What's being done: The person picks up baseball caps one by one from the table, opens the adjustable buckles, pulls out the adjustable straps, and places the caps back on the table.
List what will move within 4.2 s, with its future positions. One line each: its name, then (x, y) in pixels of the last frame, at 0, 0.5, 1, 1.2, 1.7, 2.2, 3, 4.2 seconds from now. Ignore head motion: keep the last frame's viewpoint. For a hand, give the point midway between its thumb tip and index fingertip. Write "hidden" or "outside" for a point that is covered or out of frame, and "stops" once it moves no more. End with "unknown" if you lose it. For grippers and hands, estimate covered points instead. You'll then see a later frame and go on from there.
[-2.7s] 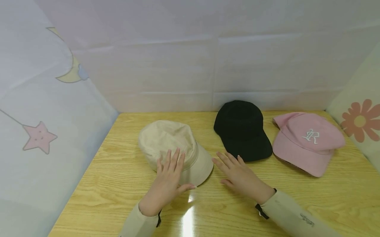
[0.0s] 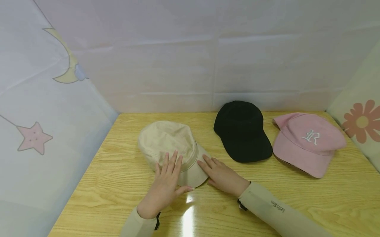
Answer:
beige cap: (175, 152) (175, 152) (175, 151) (174, 151) (177, 146) (179, 137) (181, 136) (189, 143)
left hand: (190, 174) (189, 173) (185, 172) (183, 171) (179, 166) (175, 166) (171, 164) (155, 151)
right hand: (208, 173) (207, 171) (208, 168) (210, 167) (215, 160) (222, 153) (230, 152) (237, 157)

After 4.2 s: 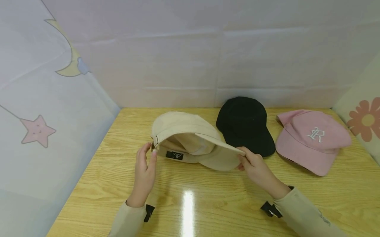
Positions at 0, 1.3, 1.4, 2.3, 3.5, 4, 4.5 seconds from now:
beige cap: (191, 140) (190, 147) (188, 148) (179, 144) (185, 137) (188, 135) (191, 134)
left hand: (156, 147) (151, 149) (150, 148) (143, 143) (164, 138) (173, 132) (178, 134)
right hand: (239, 154) (242, 156) (241, 157) (239, 147) (211, 136) (210, 132) (213, 123)

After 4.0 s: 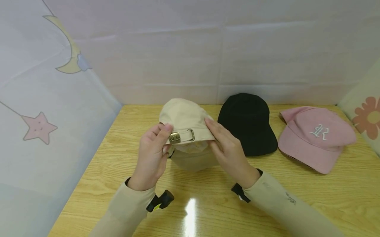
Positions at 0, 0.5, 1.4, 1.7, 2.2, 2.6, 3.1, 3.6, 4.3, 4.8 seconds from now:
beige cap: (189, 132) (192, 132) (210, 133) (210, 135) (210, 138) (209, 140) (209, 141) stops
left hand: (174, 130) (179, 132) (193, 133) (203, 136) (204, 142) (204, 145) (204, 145) (204, 146) stops
right hand: (212, 130) (215, 121) (228, 116) (228, 120) (223, 125) (221, 126) (221, 128) stops

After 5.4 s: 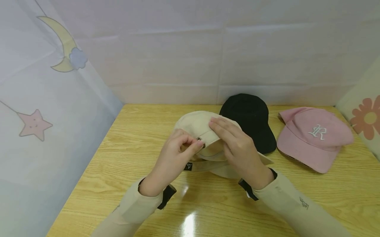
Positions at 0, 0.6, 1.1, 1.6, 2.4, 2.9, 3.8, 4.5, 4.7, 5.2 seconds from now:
beige cap: (209, 142) (209, 142) (210, 143) (210, 143) (209, 144) (207, 145) (201, 140) (198, 141) (199, 141) (206, 147)
left hand: (205, 149) (206, 149) (204, 151) (205, 150) (199, 149) (195, 142) (190, 135) (190, 125) (195, 128) (205, 136)
right hand: (220, 129) (220, 129) (222, 130) (221, 130) (223, 129) (228, 125) (222, 127) (217, 125) (219, 125) (223, 122)

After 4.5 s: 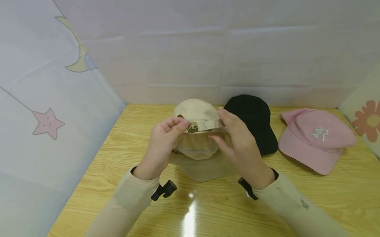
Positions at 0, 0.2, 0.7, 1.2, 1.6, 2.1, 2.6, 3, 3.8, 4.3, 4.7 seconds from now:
beige cap: (200, 140) (201, 140) (208, 145) (210, 146) (209, 147) (208, 158) (208, 150) (206, 155) (200, 152) (206, 156) (205, 157)
left hand: (192, 124) (197, 127) (207, 135) (210, 141) (210, 139) (209, 145) (205, 136) (203, 135) (207, 133) (205, 124) (204, 125)
right hand: (219, 124) (221, 124) (225, 121) (226, 123) (222, 127) (220, 128) (228, 126) (226, 121) (220, 129) stops

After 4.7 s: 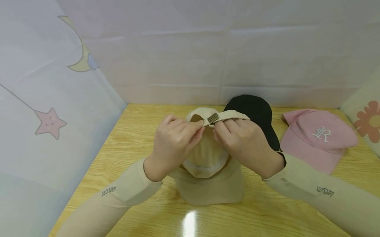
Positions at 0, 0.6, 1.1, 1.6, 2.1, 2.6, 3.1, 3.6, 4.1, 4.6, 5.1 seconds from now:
beige cap: (207, 156) (207, 156) (210, 152) (210, 151) (211, 152) (211, 150) (212, 154) stops
right hand: (224, 128) (226, 126) (230, 124) (229, 125) (231, 125) (230, 125) (230, 125) (230, 126) stops

